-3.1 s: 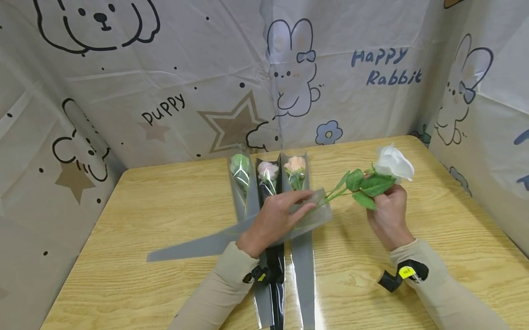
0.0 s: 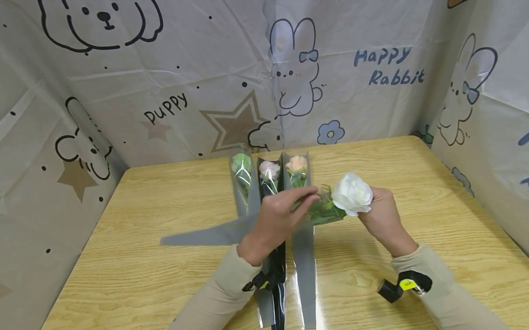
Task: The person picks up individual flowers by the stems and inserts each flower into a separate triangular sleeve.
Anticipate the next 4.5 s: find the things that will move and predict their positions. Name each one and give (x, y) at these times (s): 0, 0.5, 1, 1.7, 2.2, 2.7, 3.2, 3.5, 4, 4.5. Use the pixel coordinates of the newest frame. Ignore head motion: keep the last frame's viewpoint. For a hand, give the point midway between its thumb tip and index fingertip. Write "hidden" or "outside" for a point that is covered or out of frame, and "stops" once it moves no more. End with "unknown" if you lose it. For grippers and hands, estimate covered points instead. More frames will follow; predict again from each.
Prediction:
white rose with green stem: (349, 196) (342, 187) (342, 188) (343, 196) (341, 206) (339, 214) (336, 204) (330, 195) (327, 189) (325, 189)
gray triangular flower sleeve: (246, 228) (242, 229) (242, 229) (242, 230) (241, 229) (237, 230) (236, 229) (227, 224) (225, 221) (225, 221)
left hand: (311, 194) (301, 185) (301, 187) (309, 193) (300, 187) (306, 197) (298, 189) (293, 185) (289, 180) (289, 181)
right hand: (340, 197) (328, 197) (302, 220) (306, 213) (303, 218) (303, 225) (305, 218) (312, 212) (336, 187) (331, 194)

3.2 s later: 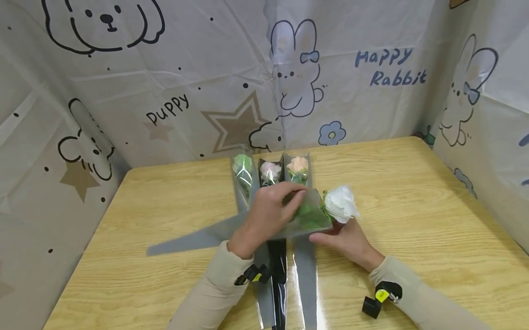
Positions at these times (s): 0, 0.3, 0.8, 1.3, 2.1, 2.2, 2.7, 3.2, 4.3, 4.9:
white rose with green stem: (337, 204) (331, 195) (327, 190) (326, 190) (320, 196) (319, 197) (312, 204) (313, 212) hidden (323, 213)
gray triangular flower sleeve: (236, 229) (228, 225) (226, 221) (226, 221) (226, 217) (226, 217) (229, 219) (233, 218) (243, 229) (260, 235)
left hand: (299, 190) (293, 185) (289, 181) (290, 182) (297, 188) (297, 189) (299, 190) (309, 198) (319, 210) (310, 197)
right hand: (306, 218) (313, 213) (337, 188) (332, 195) (324, 202) (323, 203) (316, 209) (310, 219) (308, 224) (331, 205)

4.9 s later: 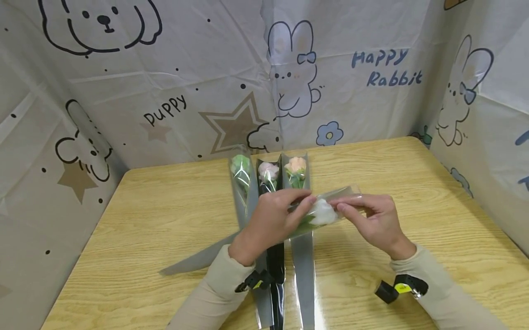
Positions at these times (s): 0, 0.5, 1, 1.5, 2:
white rose with green stem: (321, 213) (339, 201) (338, 192) (286, 148) (232, 137)
gray triangular flower sleeve: (258, 235) (280, 229) (287, 235) (266, 222) (247, 211)
left hand: (307, 197) (312, 203) (306, 198) (265, 165) (223, 155)
right hand: (328, 205) (349, 190) (367, 173) (359, 175) (344, 183)

